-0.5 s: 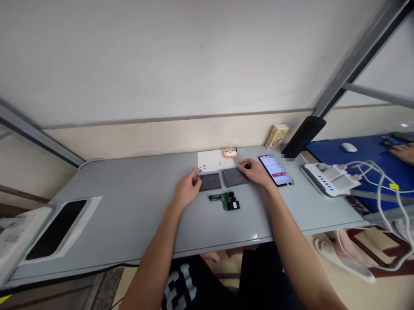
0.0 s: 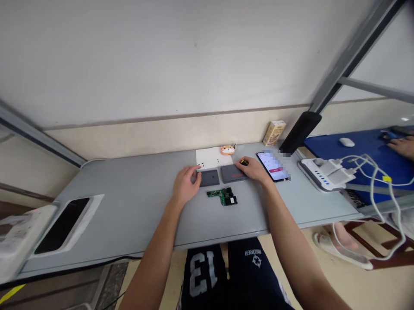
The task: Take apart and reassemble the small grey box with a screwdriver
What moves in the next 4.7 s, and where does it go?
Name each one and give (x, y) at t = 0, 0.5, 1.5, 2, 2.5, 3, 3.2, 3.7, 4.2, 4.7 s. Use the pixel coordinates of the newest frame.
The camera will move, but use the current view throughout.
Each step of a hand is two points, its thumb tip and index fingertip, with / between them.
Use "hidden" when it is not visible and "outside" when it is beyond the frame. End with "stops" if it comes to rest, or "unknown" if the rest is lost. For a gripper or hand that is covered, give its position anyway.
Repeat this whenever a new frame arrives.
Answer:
green circuit board: (224, 196) (224, 196) (224, 196) (224, 196) (224, 196) (224, 195) (223, 197) (216, 164) (210, 175) (210, 177)
black and yellow screwdriver: (244, 162) (245, 163) (245, 162) (245, 163) (248, 163) (237, 199) (237, 200) (226, 166) (221, 178) (220, 178)
left hand: (201, 175)/(203, 170) (230, 196)/(230, 190) (193, 172)/(194, 168) (193, 172)/(195, 170) (190, 176)/(194, 173) (188, 178)/(194, 177) (190, 178)/(195, 176) (191, 177)/(196, 174) stops
right hand: (236, 163)/(238, 166) (235, 164)/(238, 167) (235, 164)/(238, 166) (235, 164)/(238, 167) (240, 162)/(239, 163) (229, 205)/(227, 194) (229, 209)/(226, 196) (218, 171)/(219, 165) (213, 182)/(212, 176) (215, 182)/(211, 173)

